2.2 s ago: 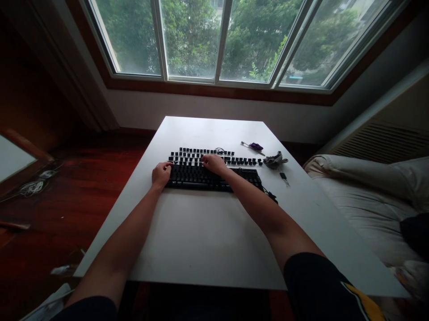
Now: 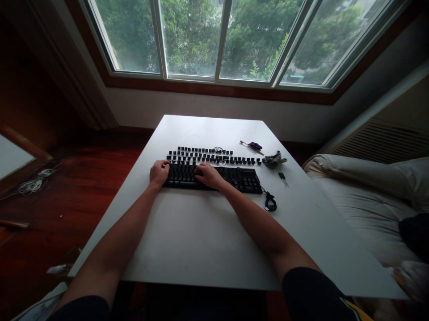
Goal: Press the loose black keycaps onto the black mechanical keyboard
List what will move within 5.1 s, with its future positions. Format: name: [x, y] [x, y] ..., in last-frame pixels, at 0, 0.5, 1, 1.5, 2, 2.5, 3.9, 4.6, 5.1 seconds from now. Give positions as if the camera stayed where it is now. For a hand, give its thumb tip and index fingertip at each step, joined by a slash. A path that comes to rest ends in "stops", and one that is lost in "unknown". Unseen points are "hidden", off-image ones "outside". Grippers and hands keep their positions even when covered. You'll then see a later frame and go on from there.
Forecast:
black keycap: [191, 162] [191, 162] [191, 162] [191, 162] [191, 162] [194, 162] [196, 172] stops
left hand: [167, 165]/[170, 163] [187, 173]/[190, 173] [193, 179]/[197, 175] [198, 186]/[200, 177] [200, 181]/[201, 176] [195, 163]/[203, 164] [194, 177]/[196, 175] stops
right hand: [197, 176]/[195, 175] [197, 177]/[195, 175] [205, 166]/[201, 167] [207, 168]/[206, 167] [208, 168]/[208, 167] stops

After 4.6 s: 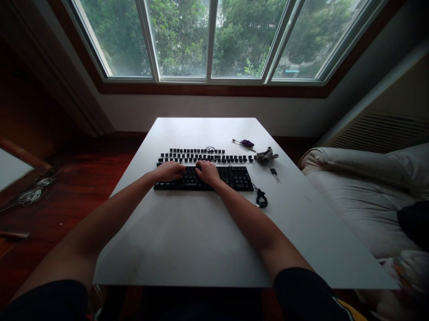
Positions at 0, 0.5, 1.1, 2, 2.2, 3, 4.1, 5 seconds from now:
black keycap: hidden hidden hidden [180, 163] [181, 163] [180, 173] stops
left hand: [181, 177]/[183, 176] [180, 176]/[182, 176] [184, 176]/[186, 169] [182, 162]/[183, 161] [182, 163]/[182, 163] [180, 176]/[181, 176] [181, 177]/[182, 170] [174, 162]/[176, 161]

